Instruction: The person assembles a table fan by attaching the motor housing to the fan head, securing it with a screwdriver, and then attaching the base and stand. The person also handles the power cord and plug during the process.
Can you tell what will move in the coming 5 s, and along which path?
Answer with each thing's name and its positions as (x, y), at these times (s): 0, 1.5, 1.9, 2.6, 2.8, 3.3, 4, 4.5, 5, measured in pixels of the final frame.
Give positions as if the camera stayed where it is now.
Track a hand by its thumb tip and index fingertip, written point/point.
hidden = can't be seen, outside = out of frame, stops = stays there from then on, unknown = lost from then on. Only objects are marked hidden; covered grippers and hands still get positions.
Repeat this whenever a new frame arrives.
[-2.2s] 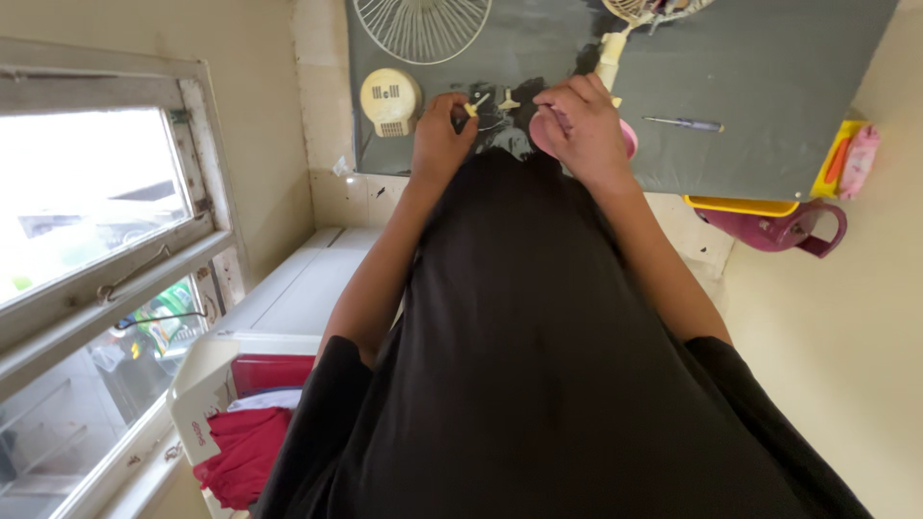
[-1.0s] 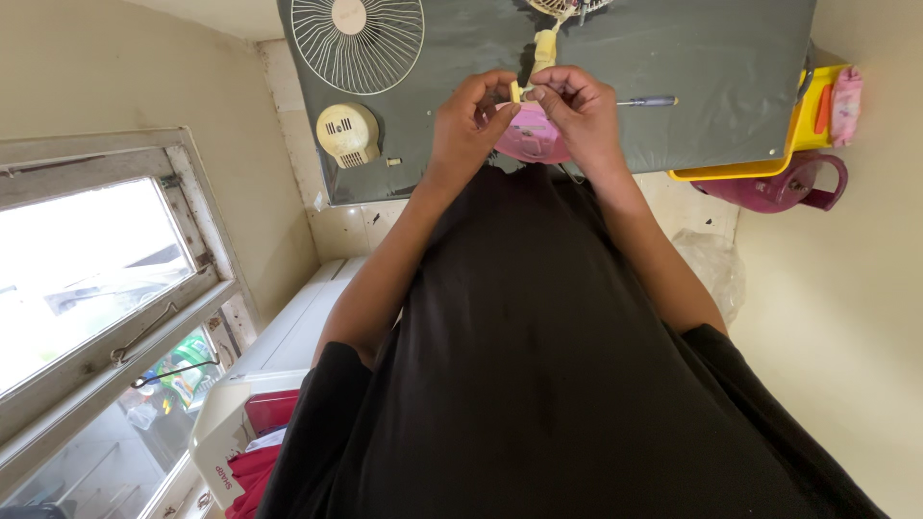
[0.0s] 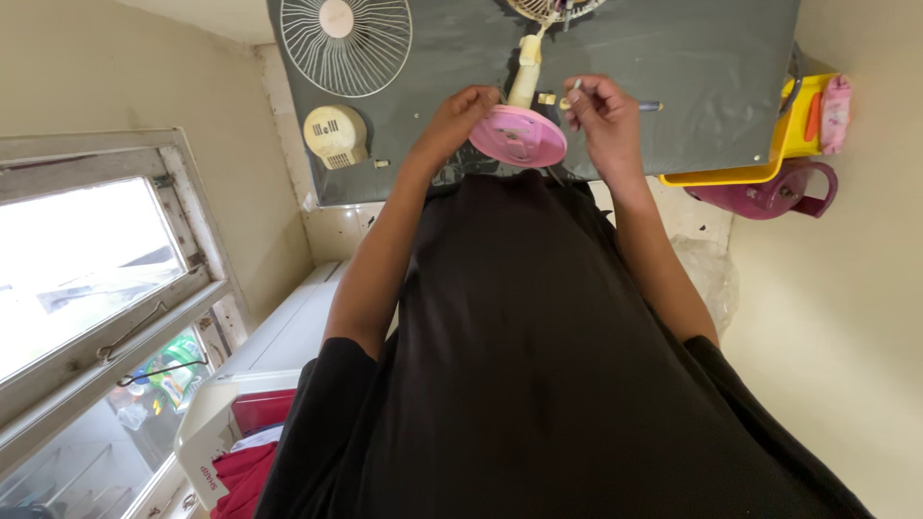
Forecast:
cream fan stand with pink base: (521, 110) (594, 108) (589, 105) stops
metal bolt with cream knob: (571, 94) (618, 81) (618, 85) (613, 73) (609, 72) (612, 68) (609, 67) (606, 71) (612, 65)
left hand: (492, 95)/(500, 95) (569, 137)/(575, 125) (561, 153)/(571, 133) (577, 118)/(562, 68) (582, 121)/(567, 72) stops
right hand: (572, 92)/(568, 85) (629, 71)/(620, 63) (628, 78)/(619, 71) (622, 71)/(625, 65) (617, 71)/(620, 62) (614, 68)/(619, 58) (610, 81)/(611, 51) (614, 62)/(604, 68) (613, 74)/(611, 49)

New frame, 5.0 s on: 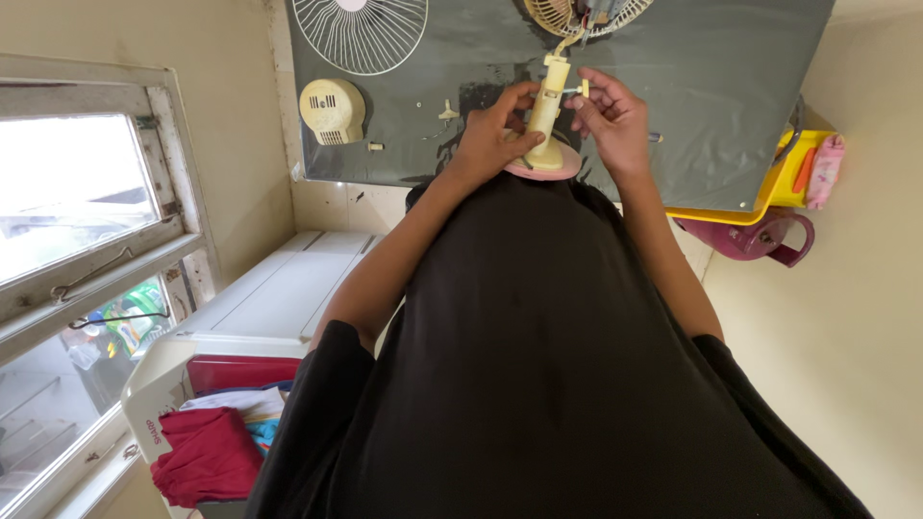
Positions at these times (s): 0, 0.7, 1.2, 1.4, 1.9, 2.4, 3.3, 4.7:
left hand: (542, 141)/(537, 85) (541, 142)/(536, 85) (541, 139)/(534, 86) (541, 141)/(533, 87) (541, 140)/(533, 85) (539, 141)/(532, 85) (537, 136)/(531, 85) (532, 134)/(518, 85)
right hand: (577, 99)/(580, 73) (575, 97)/(574, 84) (581, 97)/(588, 71) (579, 99)/(584, 83) (573, 101)/(583, 82) (587, 85)/(575, 91) (583, 111)/(588, 99) (568, 102)/(565, 94)

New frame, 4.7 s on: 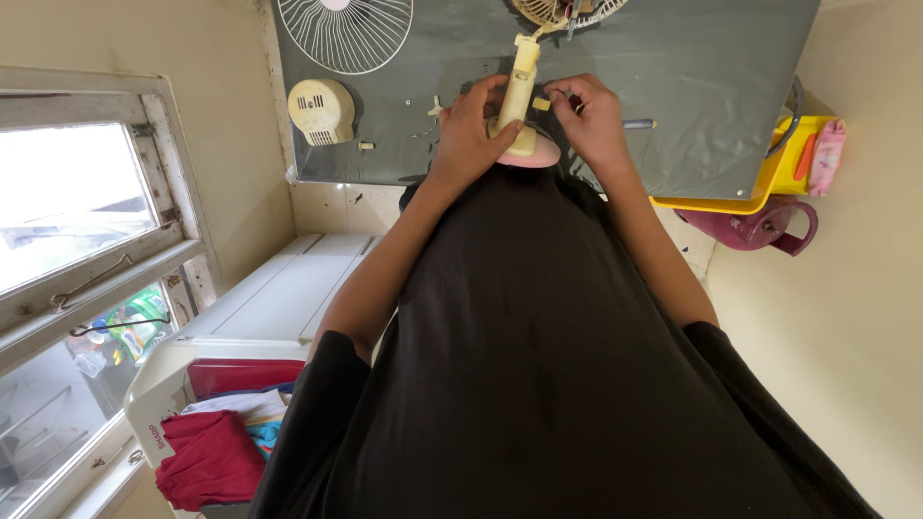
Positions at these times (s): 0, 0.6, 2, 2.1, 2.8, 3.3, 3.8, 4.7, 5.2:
cream fan stand with pink base: (516, 110) (517, 111) (509, 117) (512, 106) (515, 78) (522, 70) stops
fan motor with cream rear grille: (573, 7) (573, 7) outside (564, 3) (553, 6) outside (555, 2) (565, 2) (572, 0)
left hand: (519, 129)/(503, 80) (520, 113)/(507, 86) (517, 132)/(514, 93) (513, 132)/(512, 93) (508, 117)/(509, 91) (519, 109)/(519, 78) (527, 106)/(522, 74) (522, 113)/(522, 75) (514, 116)/(520, 79)
right hand: (555, 95)/(551, 88) (597, 35)/(611, 10) outside/(587, 22) (589, 2)/(587, 29) (574, 9)/(569, 38) outside/(569, 15) outside/(573, 16) outside/(581, 21) (590, 5)/(574, 41)

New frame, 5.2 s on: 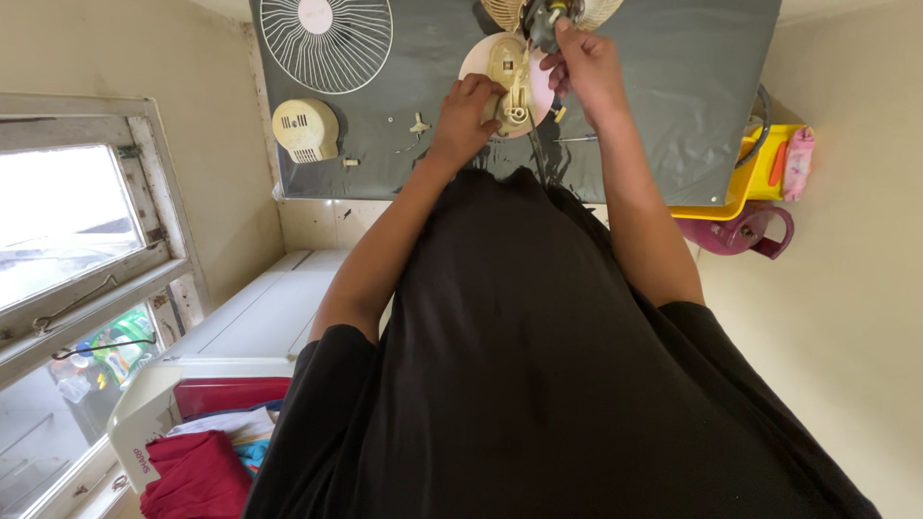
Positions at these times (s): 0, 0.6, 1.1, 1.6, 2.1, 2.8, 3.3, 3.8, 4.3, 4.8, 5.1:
cream plastic gear with metal link: (418, 125) (418, 125) (418, 125) (418, 125) (418, 125) (403, 122) (400, 127) (405, 123) (452, 135) (503, 80) (506, 80)
left hand: (495, 128)/(500, 92) (497, 129)/(498, 90) (497, 131)/(491, 93) (420, 130)/(414, 104) (338, 161)/(332, 139) (351, 154)/(344, 129) (351, 140)/(346, 136) (352, 137)/(348, 142) (425, 153)/(425, 127) (490, 100)/(492, 70) (499, 101)/(502, 69)
right hand: (564, 21)/(550, 56) (563, 28)/(551, 60) (586, 39)/(568, 66) (535, 107)/(533, 105) (406, 164)/(398, 152) (371, 140)/(368, 121) (360, 137)/(365, 135) (365, 150)/(358, 127) (443, 160)/(436, 135) (525, 92)/(518, 82) (532, 82)/(527, 76)

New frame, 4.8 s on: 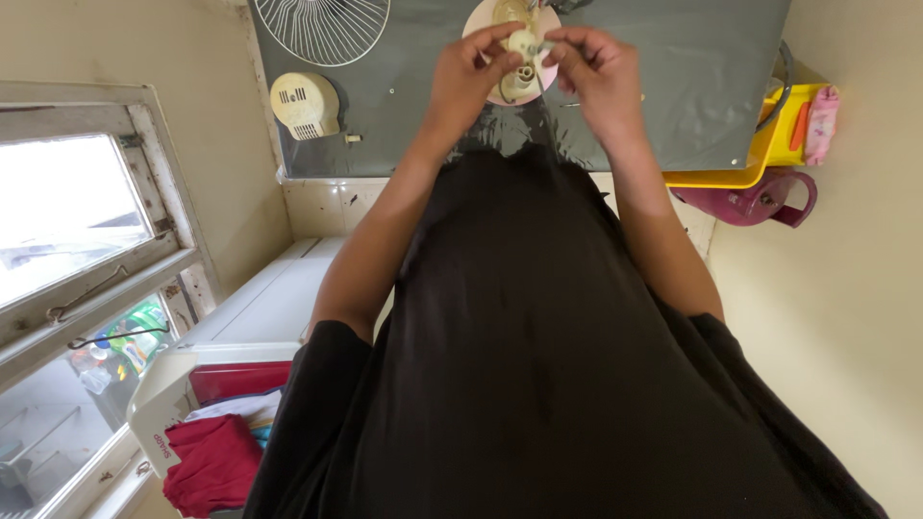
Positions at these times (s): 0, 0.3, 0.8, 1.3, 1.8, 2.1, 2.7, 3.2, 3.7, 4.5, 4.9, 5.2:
cream plastic gear with metal link: (524, 45) (526, 45) (529, 47) (534, 50) (534, 64) (531, 66) (530, 66) (530, 61) (531, 63) (530, 50) (532, 60) (532, 60)
left hand: (520, 59)/(522, 26) (531, 58)/(533, 25) (533, 57)/(536, 26) (529, 60)/(532, 31) (529, 62)/(530, 37) (526, 65)/(525, 34) (527, 76)/(529, 29) (532, 76)/(536, 28) (533, 76)/(537, 27) (530, 67)/(529, 21) (525, 59)/(524, 49) (527, 58)/(524, 45)
right hand: (557, 47)/(550, 37) (565, 36)/(559, 31) (567, 35)/(561, 30) (569, 31)/(561, 27) (567, 41)/(560, 35) (566, 46)/(557, 40) (566, 53)/(558, 44) (566, 50)/(557, 41) (566, 48)/(557, 39) (567, 34)/(561, 26) stops

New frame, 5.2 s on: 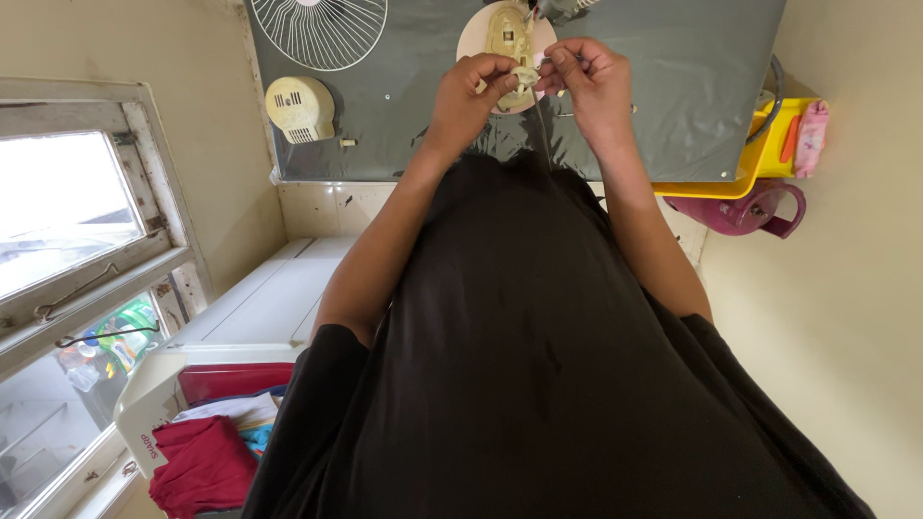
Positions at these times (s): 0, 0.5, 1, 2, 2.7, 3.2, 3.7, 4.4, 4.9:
cream plastic gear with metal link: (525, 74) (525, 58) (521, 65) (522, 61) (520, 59) (517, 42) (505, 61) (497, 59) (498, 55)
left hand: (515, 78)/(513, 65) (511, 66)/(520, 45) (508, 78)/(514, 54) (512, 71)/(513, 50) (509, 67)/(512, 46) (504, 50)/(510, 23) (496, 73)/(497, 55) (493, 66)/(490, 42) (492, 58)/(493, 36)
right hand: (559, 50)/(550, 52) (559, 49)/(553, 44) (548, 64)/(545, 54) (551, 61)/(548, 51) (550, 60)/(546, 50) (569, 44)/(556, 37) (535, 81)/(536, 74) stops

